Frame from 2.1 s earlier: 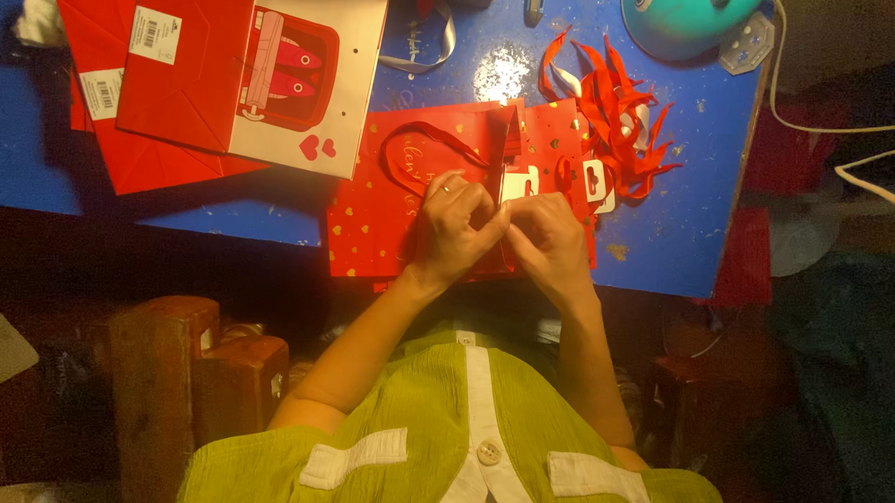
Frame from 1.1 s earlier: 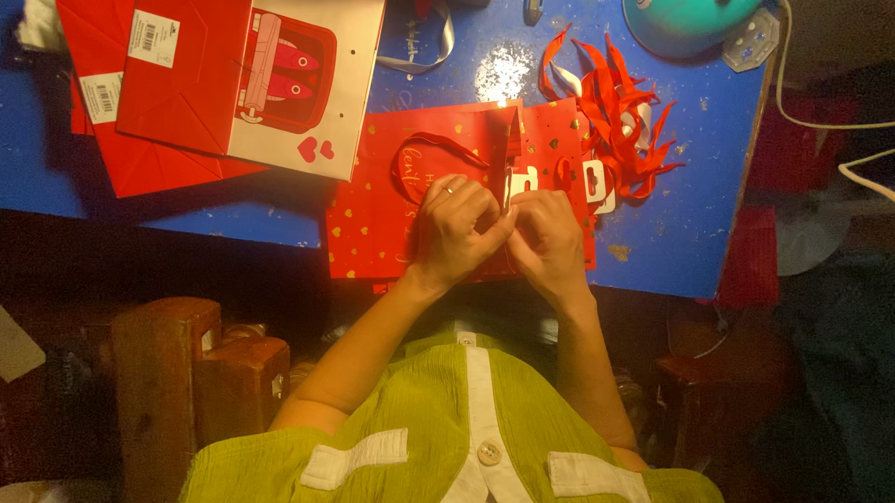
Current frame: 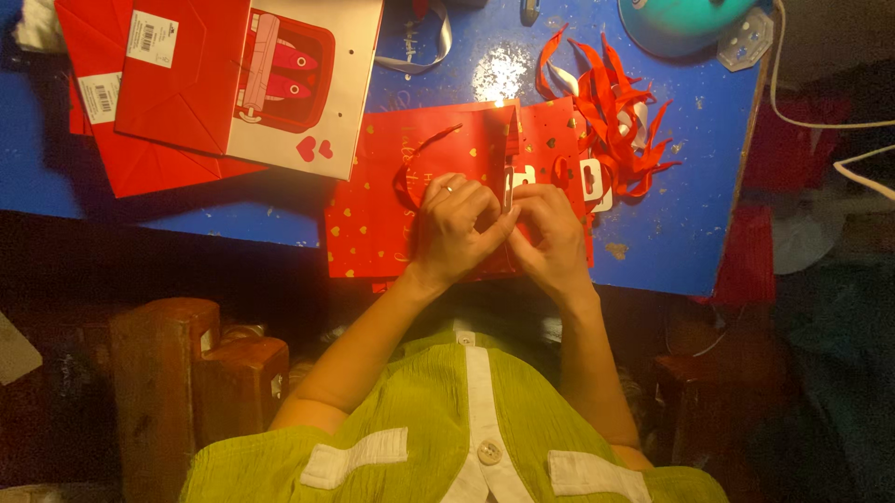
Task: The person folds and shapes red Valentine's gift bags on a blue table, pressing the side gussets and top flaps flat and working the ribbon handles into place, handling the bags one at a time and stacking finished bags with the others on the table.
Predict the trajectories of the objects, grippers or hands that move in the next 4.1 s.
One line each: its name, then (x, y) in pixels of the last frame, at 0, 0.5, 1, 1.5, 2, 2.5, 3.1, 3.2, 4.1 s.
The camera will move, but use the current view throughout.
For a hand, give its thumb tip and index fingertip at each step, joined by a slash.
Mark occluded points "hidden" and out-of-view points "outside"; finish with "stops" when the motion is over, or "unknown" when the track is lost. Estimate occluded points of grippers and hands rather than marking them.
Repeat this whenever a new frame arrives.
red ribbon handle: (411, 158) (416, 165) (412, 169) (409, 186) (539, 185) (534, 187) (524, 186) (524, 186) hidden
right hand: (508, 221)/(513, 205) (510, 222)/(515, 204) (511, 220)/(515, 201) (517, 216)/(519, 197) (518, 214)/(523, 204) (510, 222)/(517, 210) (512, 227)/(515, 210) (513, 227)/(516, 213) (528, 212)/(532, 201)

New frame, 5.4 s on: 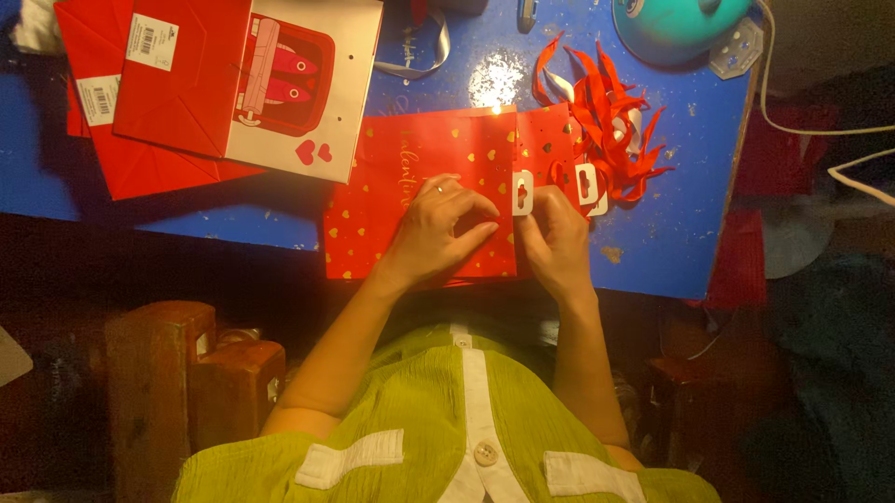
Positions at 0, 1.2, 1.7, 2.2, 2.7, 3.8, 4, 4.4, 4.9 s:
red Valentine's gift bag with gold hearts: (422, 194) (423, 195) (423, 195) (423, 194) (424, 194) (423, 194) (423, 193) (424, 193) (460, 206)
red ribbon handle: hidden hidden hidden hidden hidden (524, 230) (552, 201) (600, 102) (604, 92)
left hand: (493, 226)/(489, 213) (494, 230)/(490, 222) (493, 230)/(492, 223) (495, 229)/(492, 222) (500, 228)/(489, 222) (510, 224)/(497, 197) (496, 216)/(488, 195) (498, 213)/(492, 192) (497, 224)/(494, 183)
right hand: (519, 209)/(521, 204) (518, 219)/(518, 203) (521, 209)/(524, 205) (513, 229)/(511, 205) (519, 229)/(519, 208) (523, 219)/(515, 205) (573, 191)/(562, 177) (601, 157)/(609, 121) (526, 220)/(533, 189)

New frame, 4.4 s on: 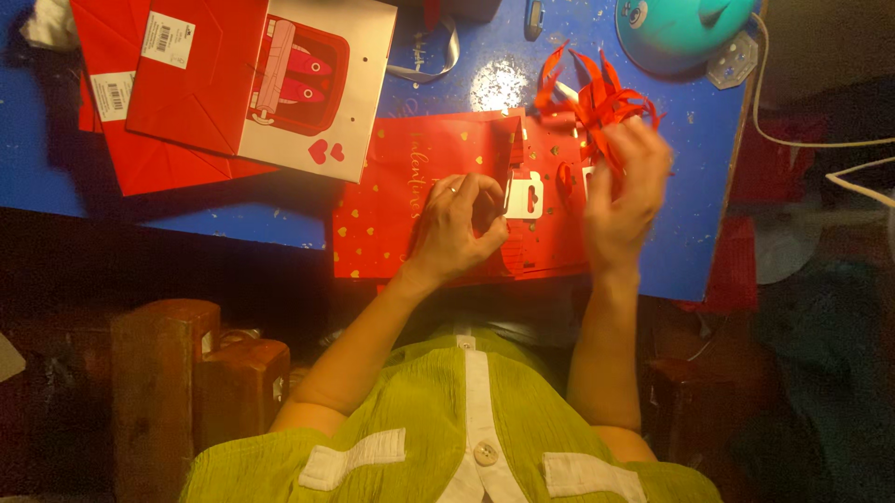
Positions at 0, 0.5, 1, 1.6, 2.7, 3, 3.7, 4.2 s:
red Valentine's gift bag with gold hearts: (427, 196) (463, 209) (553, 165) (464, 191) (446, 196) stops
red ribbon handle: hidden (506, 266) hidden hidden (502, 227) (503, 216) (499, 217) (500, 224)
left hand: (499, 217)/(494, 195) (499, 227)/(497, 186) (545, 358)/(561, 359) (526, 206)/(524, 196) (503, 196)/(489, 200) (501, 203)/(489, 203) (506, 204)/(502, 203) (502, 200)/(491, 194)
right hand: (601, 163)/(609, 128) (526, 224)/(534, 193) (638, 206)/(641, 224) (539, 213)/(538, 200) (519, 190)/(526, 190) (518, 204)/(521, 213) (521, 199)/(522, 190) (517, 196)/(515, 193)

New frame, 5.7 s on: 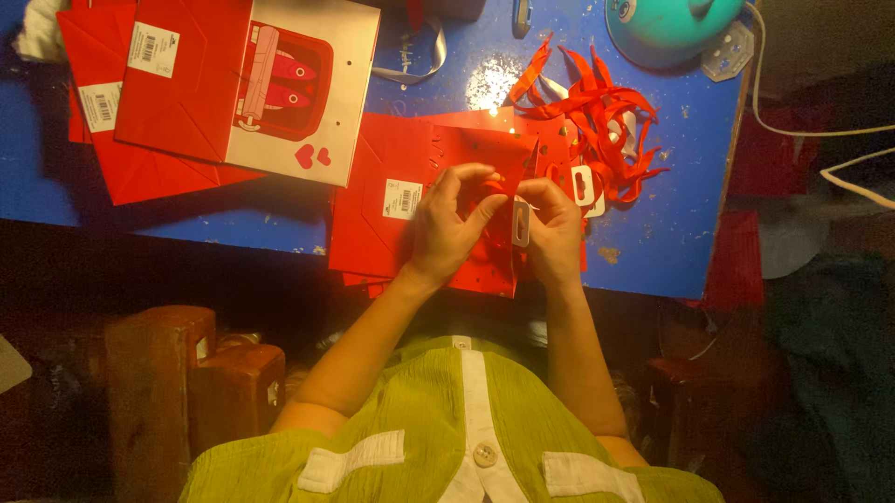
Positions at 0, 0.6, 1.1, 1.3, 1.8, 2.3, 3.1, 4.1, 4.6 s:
red ribbon handle: (489, 210) (486, 228) (484, 227) (484, 230) (484, 234) (479, 246) stops
left hand: (498, 197)/(485, 173) (487, 185)/(479, 182) (484, 188)/(479, 186) (478, 178)/(475, 173) (486, 182)/(480, 181) (492, 184)/(483, 183) (489, 181)/(480, 176) (494, 187)/(487, 182) (501, 192)/(493, 185)

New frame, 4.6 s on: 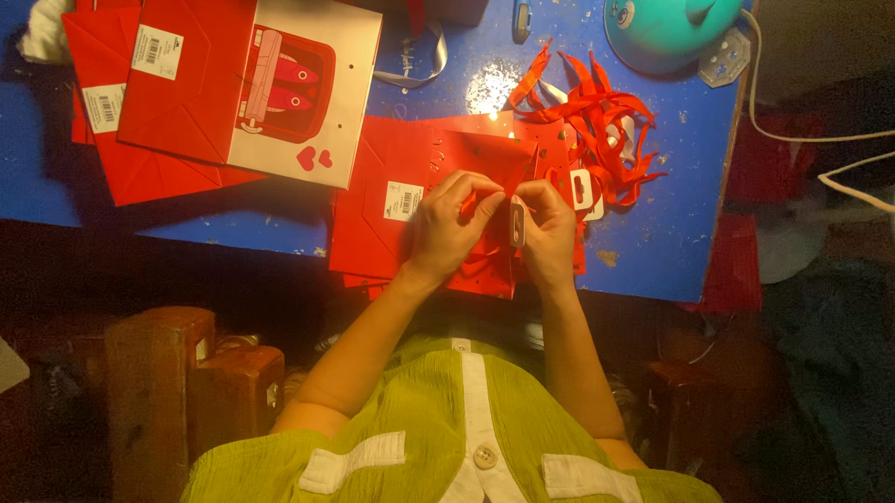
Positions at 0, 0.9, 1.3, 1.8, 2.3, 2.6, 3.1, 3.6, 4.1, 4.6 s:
red ribbon handle: (474, 254) (471, 256) (471, 257) (463, 251) (445, 249) (409, 180) (409, 174) stops
left hand: (500, 196)/(493, 188) (490, 192)/(484, 187) (500, 198)/(496, 186) (488, 191)/(480, 185) (439, 177)/(420, 151) (521, 259)/(485, 243) (503, 243)/(481, 236) (493, 231)/(473, 237) (496, 237)/(476, 237) (498, 242)/(477, 240)
right hand: (512, 197)/(514, 200) (511, 198)/(512, 199) (518, 195)/(515, 199) (512, 196)/(511, 197) (515, 195)/(511, 196) (516, 196)/(511, 192) (507, 201)/(505, 196) (498, 245)/(494, 233) (497, 259)/(495, 246) (500, 276)/(495, 250)

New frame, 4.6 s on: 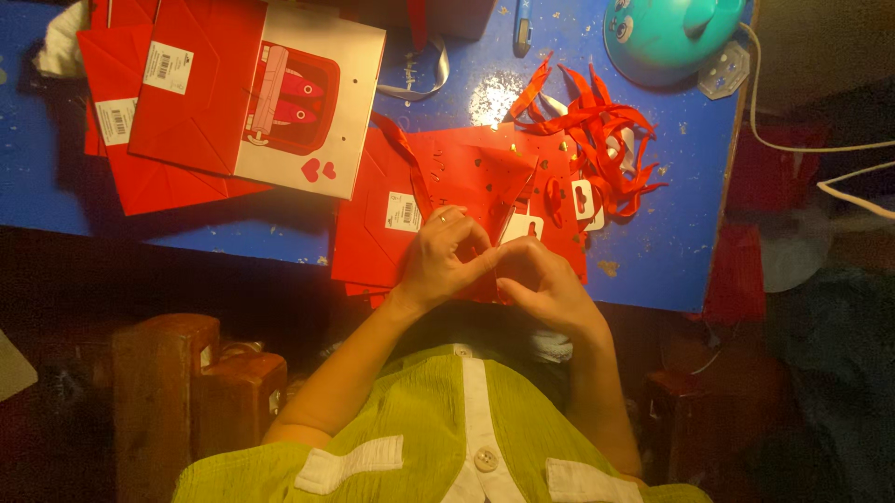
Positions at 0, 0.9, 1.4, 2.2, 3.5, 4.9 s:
red Valentine's gift bag with gold hearts: (436, 211) (435, 211) (437, 210) (436, 197) (430, 187) (430, 190)
red ribbon handle: (415, 176) (418, 178) (419, 175) (419, 167) (407, 151) (413, 179)
left hand: (501, 250)/(480, 248) (497, 243)/(479, 241) (503, 244)/(483, 243) (508, 226)/(484, 226) (498, 214)/(481, 213) (495, 213)/(478, 213)
right hand: (502, 284)/(498, 258) (497, 258)/(499, 248) (503, 247)/(508, 240) (502, 231)/(512, 228) (502, 223)/(505, 214) (499, 230)/(504, 209)

